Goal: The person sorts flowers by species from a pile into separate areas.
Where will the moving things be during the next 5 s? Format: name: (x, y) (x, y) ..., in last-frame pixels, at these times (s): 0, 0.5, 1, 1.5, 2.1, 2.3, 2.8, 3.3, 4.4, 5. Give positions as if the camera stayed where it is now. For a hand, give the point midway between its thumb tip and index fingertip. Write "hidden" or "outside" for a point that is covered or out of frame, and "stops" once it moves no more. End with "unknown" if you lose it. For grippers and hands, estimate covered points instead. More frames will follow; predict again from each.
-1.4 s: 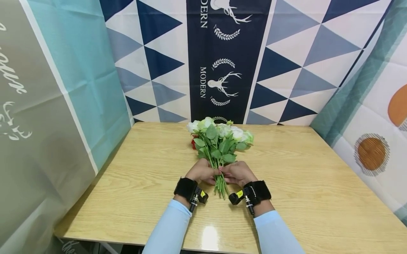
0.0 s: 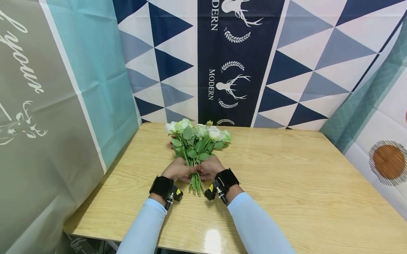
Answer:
bunch of artificial roses: (196, 146) (185, 146) (180, 146) (172, 146) (167, 147) (167, 147) (170, 146) stops
white rose: hidden hidden hidden hidden hidden hidden (141, 143) (136, 141) (193, 110) (224, 110)
left hand: (198, 172) (187, 171) (182, 173) (173, 172) (171, 172) (169, 170) (166, 165) (155, 163) (210, 132) (236, 132)
right hand: (203, 167) (191, 167) (186, 167) (177, 167) (175, 167) (175, 167) (188, 164) (197, 154) (216, 130) (237, 123)

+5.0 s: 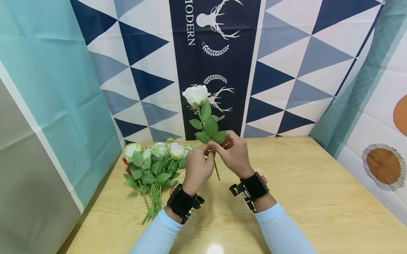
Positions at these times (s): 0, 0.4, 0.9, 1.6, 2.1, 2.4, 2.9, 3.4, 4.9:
white rose: (205, 127) (219, 127) (218, 126) (216, 132) (215, 139) (212, 134) (214, 123) (218, 126) (255, 139)
left hand: (220, 150) (225, 154) (223, 154) (217, 154) (214, 155) (216, 154) (220, 154) (216, 150) (179, 166)
right hand: (220, 141) (218, 138) (219, 138) (215, 142) (214, 144) (213, 144) (215, 141) (225, 142) (268, 149)

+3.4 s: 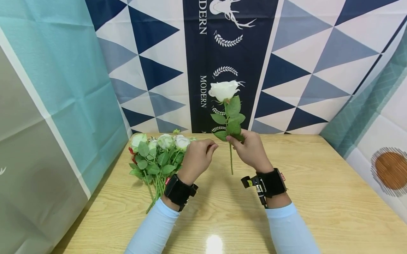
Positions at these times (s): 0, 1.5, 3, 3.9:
white rose: (229, 122) (264, 136) (273, 153) (274, 159)
left hand: (224, 146) (185, 160) (182, 160) (177, 151)
right hand: (233, 138) (276, 147) (285, 160) (290, 156)

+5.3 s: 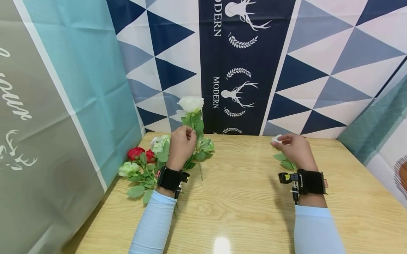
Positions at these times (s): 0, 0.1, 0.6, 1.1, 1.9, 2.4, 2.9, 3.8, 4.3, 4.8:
white rose: (195, 131) (198, 131) (215, 132) (222, 133) (225, 135) (223, 133) (217, 132) (225, 129) (259, 122) (295, 131)
left hand: (201, 131) (204, 132) (221, 137) (228, 140) (233, 146) (230, 141) (225, 136) (226, 136) (215, 142) (212, 142)
right hand: (281, 141) (275, 140) (238, 141) (232, 144) (230, 149) (228, 147) (228, 149) (239, 142) (271, 136) (300, 140)

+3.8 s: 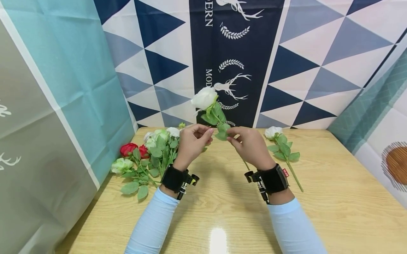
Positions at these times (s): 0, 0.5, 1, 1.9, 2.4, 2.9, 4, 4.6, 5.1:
bunch of artificial roses: (156, 157) (156, 157) (156, 157) (156, 157) (165, 155) (172, 155) stops
white rose: (219, 123) (251, 116) (285, 123) (290, 143) (288, 147) (289, 151) stops
pale green rose: (132, 172) (132, 172) (132, 172) (132, 172) (127, 169) (136, 163) (130, 161) (132, 160) (133, 153)
left hand: (220, 130) (209, 136) (206, 136) (171, 159) (171, 156) (179, 153) (158, 164) (160, 166) (154, 156)
right hand: (233, 136) (264, 129) (292, 132) (295, 155) (294, 159) (292, 158) (293, 154) stops

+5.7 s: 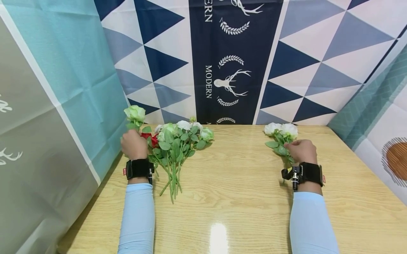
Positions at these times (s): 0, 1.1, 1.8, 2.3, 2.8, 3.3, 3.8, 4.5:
pale green rose: (137, 128) (185, 118) (209, 123) (211, 128) (212, 123) (206, 122) (206, 117) (260, 92)
left hand: (144, 139) (188, 119) (215, 132) (218, 134) (218, 133) (213, 130) (206, 126) (187, 132)
right hand: (294, 145) (259, 124) (222, 142) (222, 143) (221, 145) (217, 147) (226, 138) (276, 118)

